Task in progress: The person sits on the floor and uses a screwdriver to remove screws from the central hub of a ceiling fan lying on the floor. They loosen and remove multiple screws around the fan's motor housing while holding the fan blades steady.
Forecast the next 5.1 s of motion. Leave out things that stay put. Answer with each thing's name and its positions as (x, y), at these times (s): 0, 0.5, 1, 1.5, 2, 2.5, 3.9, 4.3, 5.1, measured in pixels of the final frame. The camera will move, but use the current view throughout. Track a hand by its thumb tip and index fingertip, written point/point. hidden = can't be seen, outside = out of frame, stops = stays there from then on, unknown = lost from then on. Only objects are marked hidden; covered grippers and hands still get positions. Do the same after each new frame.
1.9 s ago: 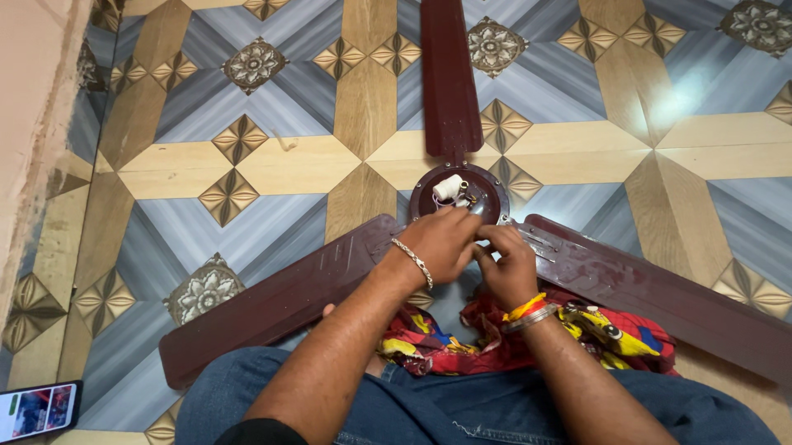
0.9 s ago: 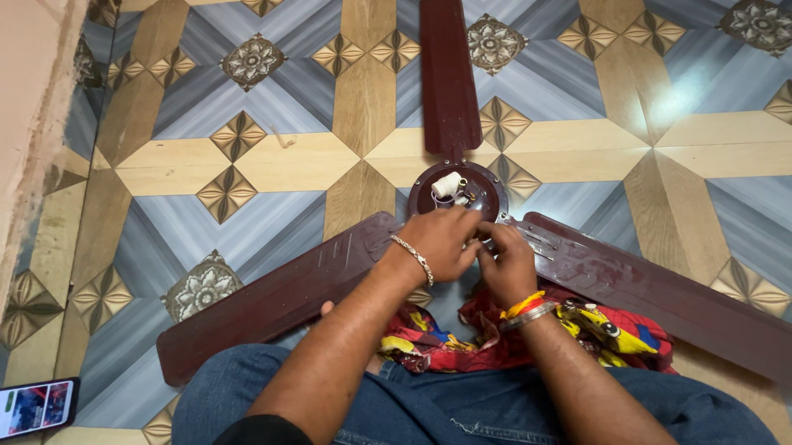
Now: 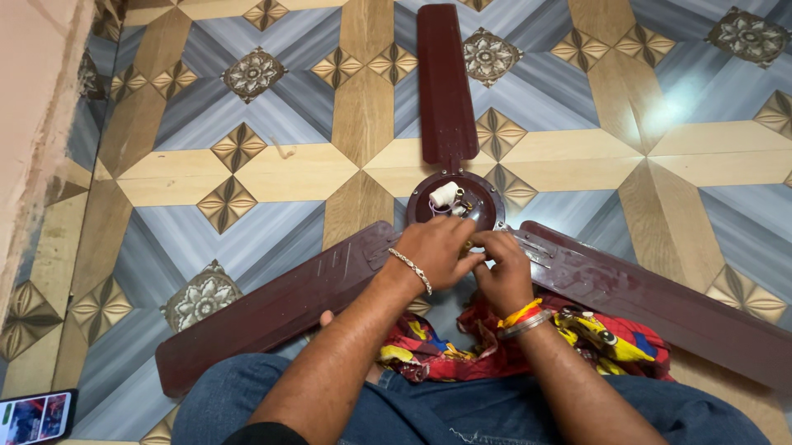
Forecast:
yellow-handled screwdriver: (470, 245) (471, 244) (472, 243) (472, 242) (510, 233) (477, 281) (467, 291) (467, 293) (486, 276)
left hand: (476, 256)/(464, 237) (472, 251)/(469, 235) (480, 249)/(467, 231) (481, 255)/(464, 239) (456, 262)/(454, 259) (455, 258)/(453, 258) (451, 255)/(441, 248) (450, 257)/(450, 251) (455, 307)/(449, 292)
right hand: (475, 257)/(472, 237) (471, 255)/(473, 236) (473, 258)/(475, 235) (477, 254)/(477, 233) (509, 226)/(517, 215) (475, 281)/(484, 284) (465, 291)/(474, 295) (464, 294)/(475, 298) (483, 278)/(493, 275)

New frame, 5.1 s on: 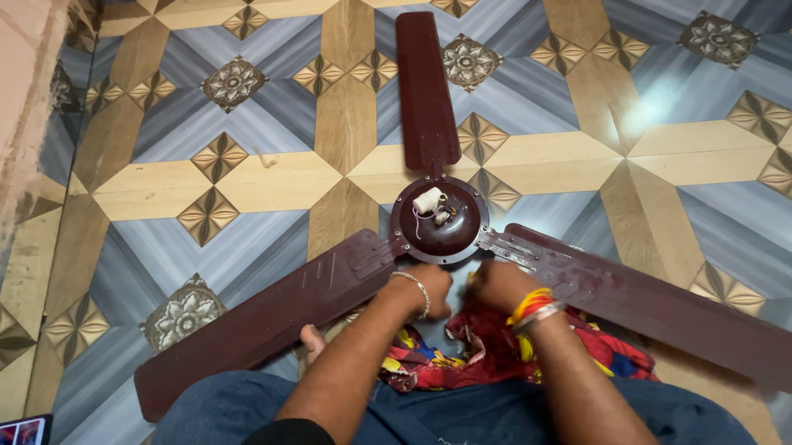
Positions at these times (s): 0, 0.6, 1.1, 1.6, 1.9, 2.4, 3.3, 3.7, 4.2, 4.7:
yellow-handled screwdriver: (474, 279) (508, 253) (506, 249) (503, 244) (502, 242) (531, 223) (490, 229) (490, 231) (487, 233) (474, 241)
left hand: (444, 311)/(437, 296) (435, 329)/(439, 317) (415, 323)/(413, 312) (411, 342)/(408, 332) (414, 285)/(409, 273) (436, 275)/(429, 250) stops
right hand: (471, 281)/(481, 278) (504, 258)/(507, 234) (473, 346)/(473, 340) (456, 346)/(484, 339) (493, 247)/(507, 243) (532, 211)/(545, 189) (482, 234)/(494, 217) (484, 233)/(495, 217) (479, 234)/(489, 218) (485, 241)/(470, 227)

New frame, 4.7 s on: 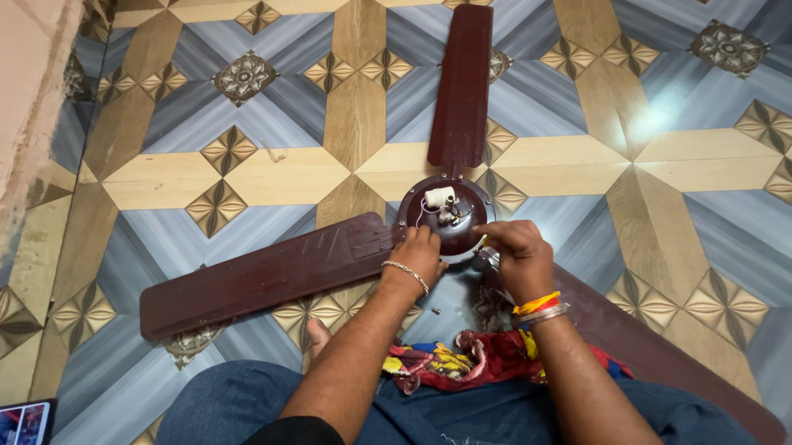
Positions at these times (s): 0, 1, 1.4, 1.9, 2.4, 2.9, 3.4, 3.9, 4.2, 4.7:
left hand: (446, 269)/(433, 245) (448, 265)/(469, 251) stops
right hand: (495, 240)/(482, 225) (486, 240)/(485, 225) (501, 236)/(487, 222) (501, 235)/(495, 215) (494, 236)/(493, 218) (502, 236)/(495, 215) (485, 245)/(493, 238) (477, 249)/(484, 246) (477, 249)/(483, 245) (476, 251)/(476, 242)

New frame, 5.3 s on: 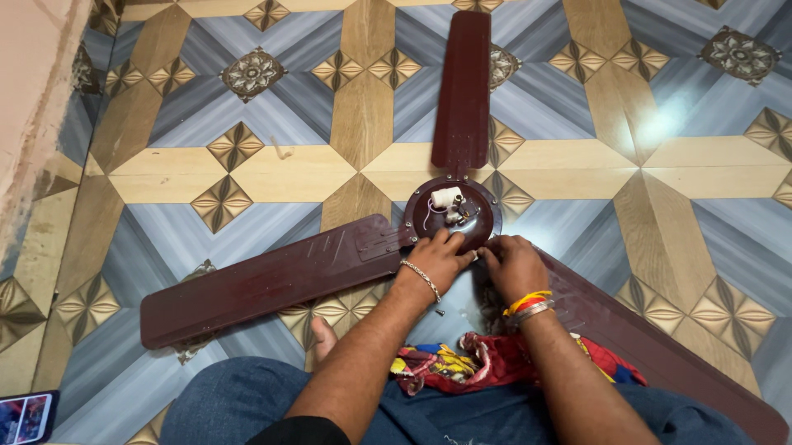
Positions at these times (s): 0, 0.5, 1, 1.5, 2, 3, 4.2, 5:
right hand: (485, 251)/(491, 247) (485, 248)/(488, 244) (488, 247)/(486, 243) (493, 255)/(483, 245) (485, 248)/(490, 244) (487, 250)/(484, 241) (491, 247)/(486, 243) (478, 264)/(475, 261)

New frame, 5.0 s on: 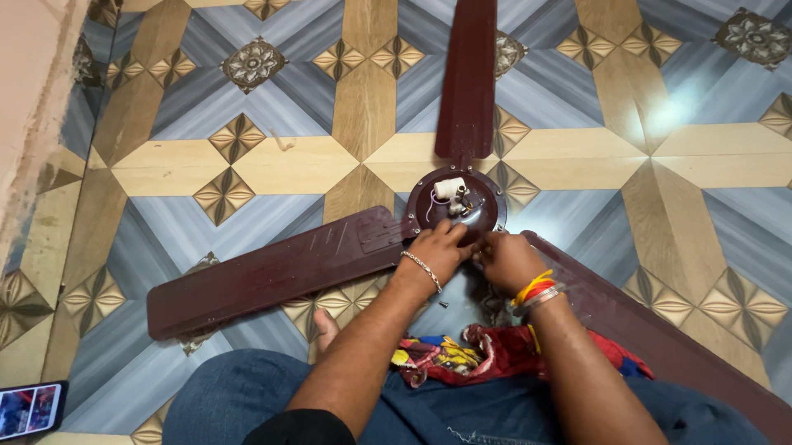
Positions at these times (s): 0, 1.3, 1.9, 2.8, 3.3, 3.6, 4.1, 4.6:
yellow-handled screwdriver: hidden (550, 208) (518, 212) (508, 219) (509, 220) (511, 214) stops
right hand: (480, 257)/(477, 254) (549, 201)/(560, 183) (528, 207)/(539, 191) (516, 205)/(523, 194) (517, 209)/(517, 195) stops

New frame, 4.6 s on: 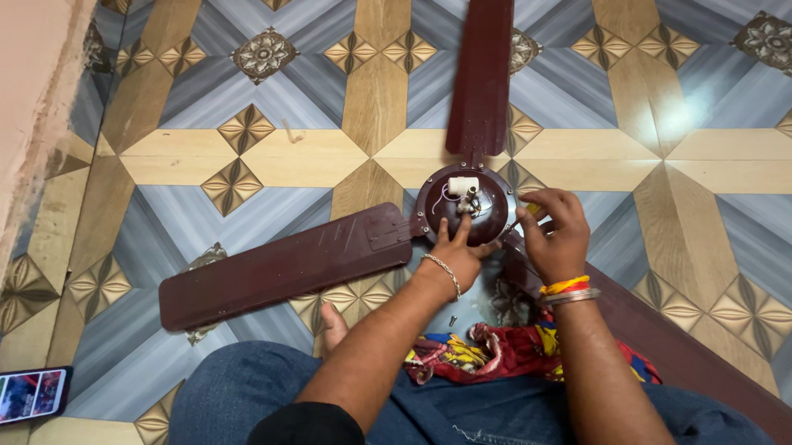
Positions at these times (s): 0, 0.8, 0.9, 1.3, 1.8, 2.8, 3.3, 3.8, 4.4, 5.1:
yellow-handled screwdriver: (523, 216) (523, 216) (520, 219) (521, 218) (522, 220) (519, 235) (519, 235) (514, 230) hidden hidden
left hand: (472, 267)/(488, 258) (473, 263)/(498, 246) (472, 263)/(499, 246) (472, 264)/(498, 247) (473, 263)/(499, 247) (472, 263)/(498, 248) (474, 263)/(497, 247) (475, 262)/(498, 246) (453, 259)/(493, 251) (451, 262)/(491, 252)
right hand: (525, 211)/(528, 199) (522, 212)/(527, 195) (519, 213)/(525, 196) (518, 216)/(524, 197) (533, 211)/(532, 192) (513, 231)/(514, 225) (508, 231)/(517, 225) (511, 230)/(509, 224) (490, 290)/(488, 285) (501, 259)/(519, 211)

